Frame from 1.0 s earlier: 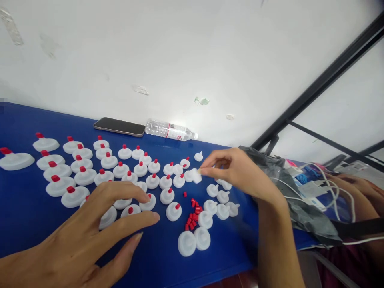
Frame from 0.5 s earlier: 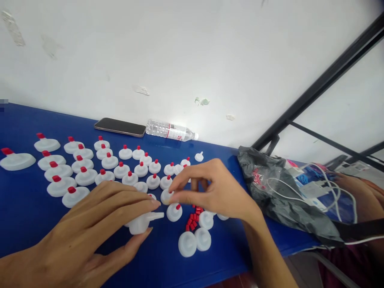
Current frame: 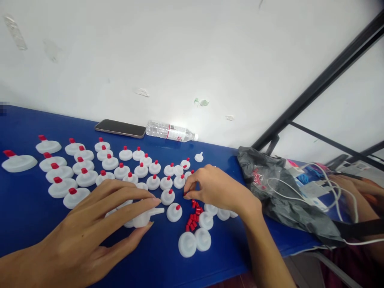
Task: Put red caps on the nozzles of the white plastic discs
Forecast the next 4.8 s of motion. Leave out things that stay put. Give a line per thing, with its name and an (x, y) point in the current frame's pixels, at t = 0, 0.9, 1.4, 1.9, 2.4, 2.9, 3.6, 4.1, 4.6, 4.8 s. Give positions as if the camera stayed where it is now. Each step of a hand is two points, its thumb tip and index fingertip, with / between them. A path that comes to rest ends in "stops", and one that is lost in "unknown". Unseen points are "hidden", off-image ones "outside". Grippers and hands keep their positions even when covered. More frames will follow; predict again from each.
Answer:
white plastic disc with nozzle: (142, 218) (142, 213) (143, 214) (143, 229) (176, 174) (178, 166) (187, 194) (182, 196) stops
small red cap: (185, 196) (166, 212) (165, 209) (159, 229) hidden hidden (188, 187) (186, 191) stops
white plastic disc with nozzle: (212, 193) (212, 193) (212, 193) (212, 193) (212, 193) (212, 193) (212, 193) (213, 191) (170, 212) (142, 240)
left hand: (138, 212)/(156, 205) (140, 209)/(154, 207) (141, 207)/(157, 205) (128, 220)/(153, 211) (117, 210)/(143, 212) (113, 214)/(143, 219) (110, 223)/(141, 236) unknown
right hand: (188, 197)/(184, 202) (160, 227)/(155, 198) (161, 221)/(157, 196) (156, 258)/(145, 193) (169, 191)/(170, 170) (171, 175)/(179, 172) (178, 186)/(182, 191) (208, 192)/(213, 187) (177, 216)/(182, 208) (157, 260)/(160, 241)

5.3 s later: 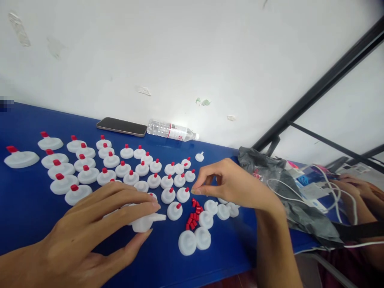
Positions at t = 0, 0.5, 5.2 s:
white plastic disc with nozzle: (142, 223) (143, 223) (186, 159)
left hand: (138, 218)/(155, 212) (139, 215)/(156, 210) (117, 217)/(145, 215)
right hand: (191, 195)/(195, 198) (195, 200)/(194, 201) (177, 157)/(170, 152)

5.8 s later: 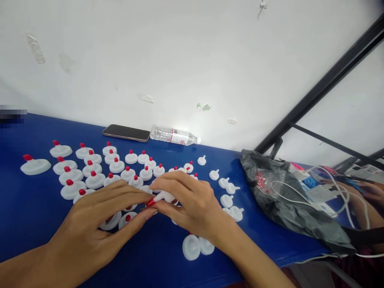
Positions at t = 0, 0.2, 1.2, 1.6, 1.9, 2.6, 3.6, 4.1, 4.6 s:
white plastic disc with nozzle: (167, 195) (163, 189) (154, 198) (152, 200) (158, 198) (204, 183) (199, 191) stops
small red cap: (151, 203) (147, 196) (139, 197) (137, 197) (142, 196) (199, 181) (203, 185) stops
white plastic disc with nozzle: (213, 211) (213, 211) (213, 211) (213, 211) (213, 211) (213, 211) (213, 197) (155, 238) (150, 227)
left hand: (151, 206)/(152, 199) (144, 193)/(148, 195) (122, 191)/(140, 195) (120, 188)/(141, 194) (129, 194)/(140, 196) (130, 205)/(149, 203) (131, 206)/(152, 205) (142, 235)/(164, 216) (140, 225)/(161, 206)
right hand: (149, 204)/(144, 191) (153, 204)/(136, 176) (159, 203)/(131, 185) (157, 201)/(131, 183) (154, 203)/(141, 191) (197, 192)/(198, 185) (215, 196)/(217, 198) (172, 237)/(166, 232) (206, 213)/(207, 212)

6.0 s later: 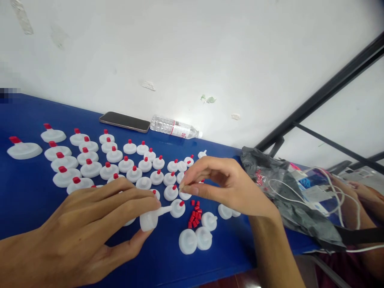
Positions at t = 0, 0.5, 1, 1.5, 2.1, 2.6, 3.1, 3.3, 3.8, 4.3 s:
white plastic disc with nozzle: (149, 220) (147, 222) (151, 209) (199, 150) (212, 154) (198, 164) (197, 169) stops
small red cap: (182, 190) (168, 208) (157, 228) hidden hidden hidden (201, 164) stops
white plastic disc with nozzle: (213, 169) (213, 169) (213, 169) (213, 169) (213, 169) (214, 169) (214, 169) (199, 158) (148, 209) (149, 209)
left hand: (144, 211)/(158, 204) (142, 214)/(158, 208) (132, 207)/(154, 202) (119, 201)/(148, 209) (122, 207)/(149, 212) (123, 206)/(150, 214) (126, 205)/(151, 212) (133, 203)/(157, 202) (145, 204)/(160, 195) (145, 207)/(162, 196)
right hand: (181, 197)/(182, 189) (170, 226)/(174, 207) (158, 272)/(134, 170) (189, 161)/(188, 147) (203, 151)/(205, 158) (202, 160)/(197, 163) (217, 164)/(216, 166) (201, 155)/(202, 154) (166, 203)/(170, 189) (194, 206)/(193, 205)

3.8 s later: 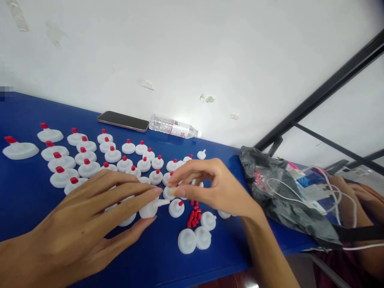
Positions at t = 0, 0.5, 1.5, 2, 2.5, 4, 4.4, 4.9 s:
white plastic disc with nozzle: (148, 209) (149, 208) (149, 205) (149, 212) (155, 209) (198, 159) stops
small red cap: hidden (192, 202) (174, 198) (169, 207) (163, 228) (201, 154) stops
left hand: (145, 204)/(160, 194) (145, 207)/(162, 195) (143, 203)/(162, 193) (143, 203)/(163, 199) (127, 216)/(155, 218) (124, 211)/(157, 217) (124, 211)/(156, 217) (130, 201)/(157, 197)
right hand: (166, 203)/(170, 189) (194, 205)/(193, 205) (169, 204)/(167, 192) (164, 213)/(163, 197) (152, 261)/(129, 182) (205, 149)/(200, 151) (209, 149)/(203, 151) (188, 158)/(197, 148)

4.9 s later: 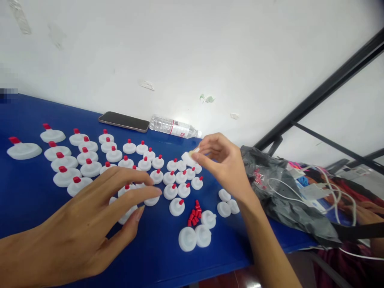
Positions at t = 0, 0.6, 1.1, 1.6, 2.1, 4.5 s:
small red cap: hidden (198, 206) (199, 204) (177, 179) (166, 214) hidden
left hand: (131, 200)/(158, 196) (136, 198)/(159, 187) (152, 222)/(164, 200) (141, 196)/(159, 185) (134, 203)/(157, 201) unknown
right hand: (188, 157)/(197, 148) (176, 195)/(180, 198) (202, 201)/(198, 208) (175, 190)/(176, 184) (161, 249)/(154, 186) (204, 135)/(202, 147)

